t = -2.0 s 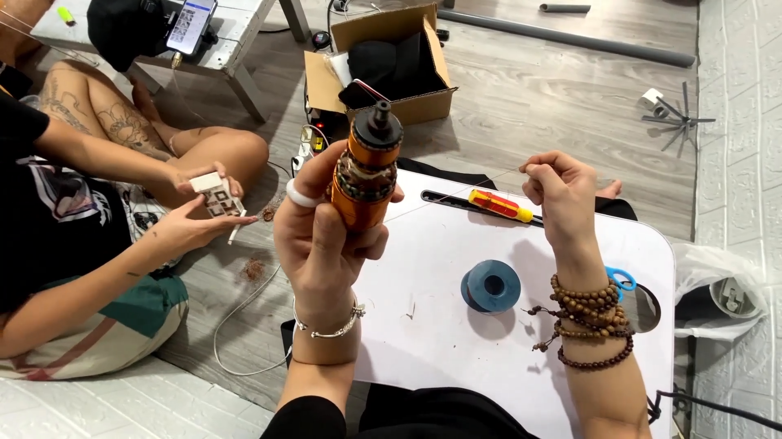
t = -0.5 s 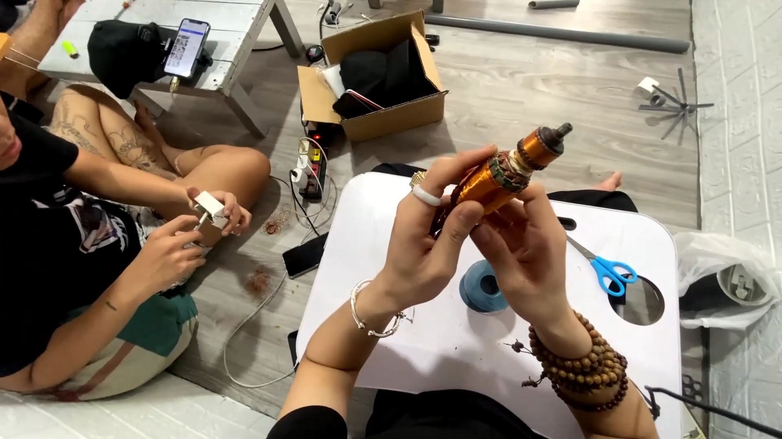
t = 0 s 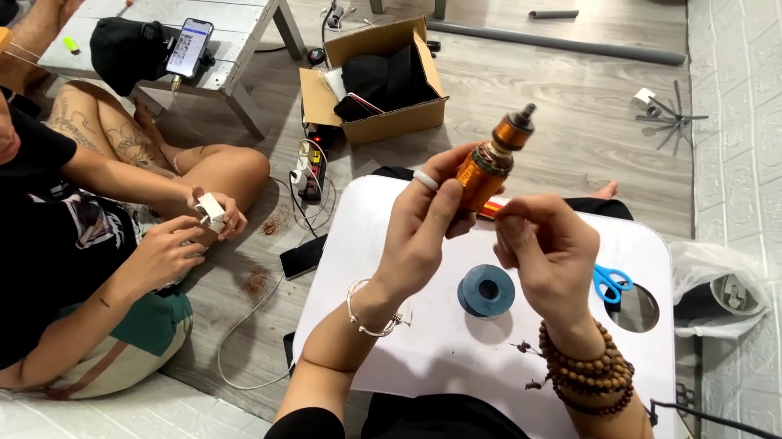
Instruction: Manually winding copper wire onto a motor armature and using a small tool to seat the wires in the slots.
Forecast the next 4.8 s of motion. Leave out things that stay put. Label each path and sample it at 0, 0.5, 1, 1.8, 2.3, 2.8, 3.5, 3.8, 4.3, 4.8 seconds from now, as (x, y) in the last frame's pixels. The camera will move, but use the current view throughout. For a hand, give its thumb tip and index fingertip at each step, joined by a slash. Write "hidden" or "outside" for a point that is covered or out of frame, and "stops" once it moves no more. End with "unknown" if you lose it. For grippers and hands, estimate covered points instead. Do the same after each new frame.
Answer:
copper-wound motor armature: (487, 171) (502, 192) (505, 195) (514, 200) (523, 191) (517, 196) stops
left hand: (458, 189)/(477, 149) (466, 200)/(501, 168) (475, 196)/(509, 161) (494, 235)/(521, 171) (498, 221)/(523, 157) (486, 230)/(519, 166) (485, 231)/(515, 165) (481, 231)/(518, 166) (483, 230)/(511, 164) (490, 237)/(522, 169)
right hand: (507, 219)/(506, 212) (515, 224)/(519, 216) (514, 226)/(521, 220) (523, 233)/(529, 222) (523, 226)/(531, 216) (517, 230)/(527, 215) stops

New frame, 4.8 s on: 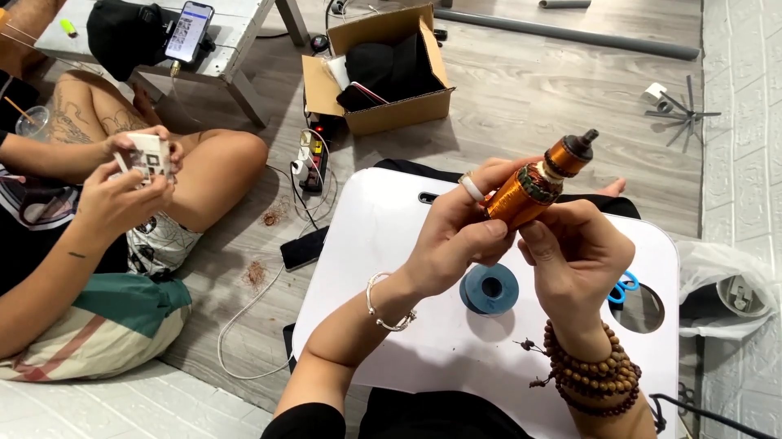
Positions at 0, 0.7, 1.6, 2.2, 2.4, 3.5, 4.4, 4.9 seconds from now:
left hand: (502, 234)/(537, 163) (497, 230)/(537, 162) (508, 209)/(542, 150) (520, 232)/(546, 158) (513, 233)/(538, 161) (499, 195)/(530, 150) (511, 216)/(539, 153) (508, 219)/(541, 165)

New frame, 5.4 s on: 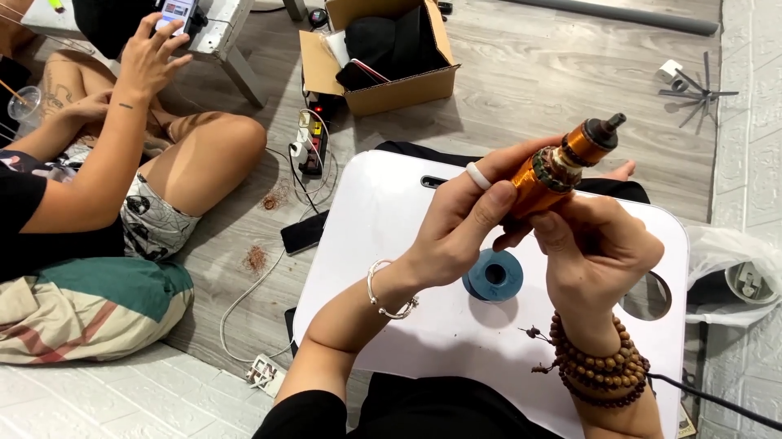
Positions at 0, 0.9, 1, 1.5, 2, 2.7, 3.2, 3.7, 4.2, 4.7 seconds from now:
left hand: (515, 192)/(554, 142) (508, 228)/(549, 153) (511, 227)/(551, 154) (513, 206)/(551, 137) (512, 224)/(554, 138) (524, 226)/(555, 141) (514, 212)/(542, 139) (528, 226)/(557, 140) (508, 207)/(541, 144) (538, 227)/(554, 134)

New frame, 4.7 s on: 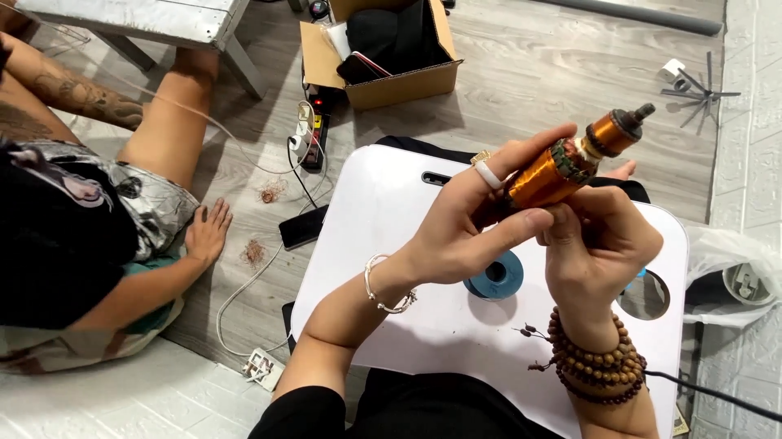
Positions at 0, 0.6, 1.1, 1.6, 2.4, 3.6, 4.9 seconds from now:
copper-wound motor armature: (555, 173) (555, 171) (564, 180) (566, 179) (519, 183) (532, 208) (541, 236)
left hand: (545, 226)/(566, 132) (539, 211)/(550, 135) (543, 218)/(557, 150) (545, 215)/(556, 154) (523, 201)/(529, 172) (526, 225)/(532, 193) (538, 250)/(548, 220)
right hand: (555, 205)/(562, 206) (560, 207)/(614, 177) (543, 212)/(598, 190) (532, 222)/(585, 195) (305, 409)/(262, 388) (285, 411)/(267, 390) unknown

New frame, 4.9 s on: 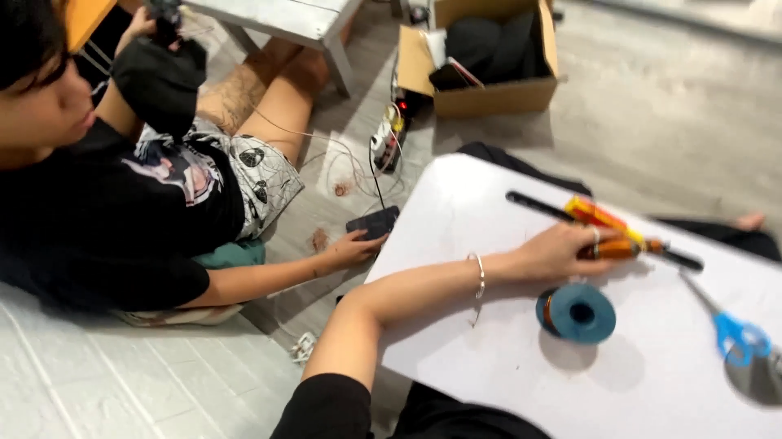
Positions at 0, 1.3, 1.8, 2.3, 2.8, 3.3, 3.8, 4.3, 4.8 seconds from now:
copper-wound motor armature: (615, 249) (605, 232) (594, 234) (594, 233) (608, 230) (607, 219) (633, 207) (693, 128) (680, 105)
left hand: (610, 264)/(626, 231) (599, 251)/(607, 216) (589, 251)/(598, 216) (594, 252)/(602, 228) (605, 247)/(612, 220) (605, 242)/(610, 222) (627, 231)/(640, 200) (691, 168)/(699, 97) (671, 156)/(686, 67)

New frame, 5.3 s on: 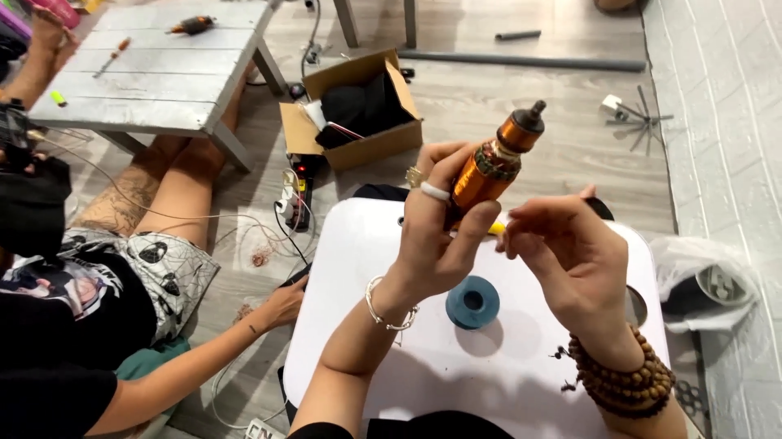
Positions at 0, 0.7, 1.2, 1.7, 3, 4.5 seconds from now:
copper-wound motor armature: (489, 173) (527, 195) (531, 207) (536, 202) (534, 209) (539, 201)
left hand: (494, 208)/(486, 147) (491, 212)/(521, 167) (500, 246)/(531, 177) (501, 222)/(531, 161) (508, 247)/(539, 174) (503, 235)/(536, 170)
right hand: (517, 242)/(521, 215) (532, 229)/(539, 228) (542, 235)/(548, 228) (545, 229)/(553, 223) (540, 240)/(554, 229) (535, 235)/(554, 225)

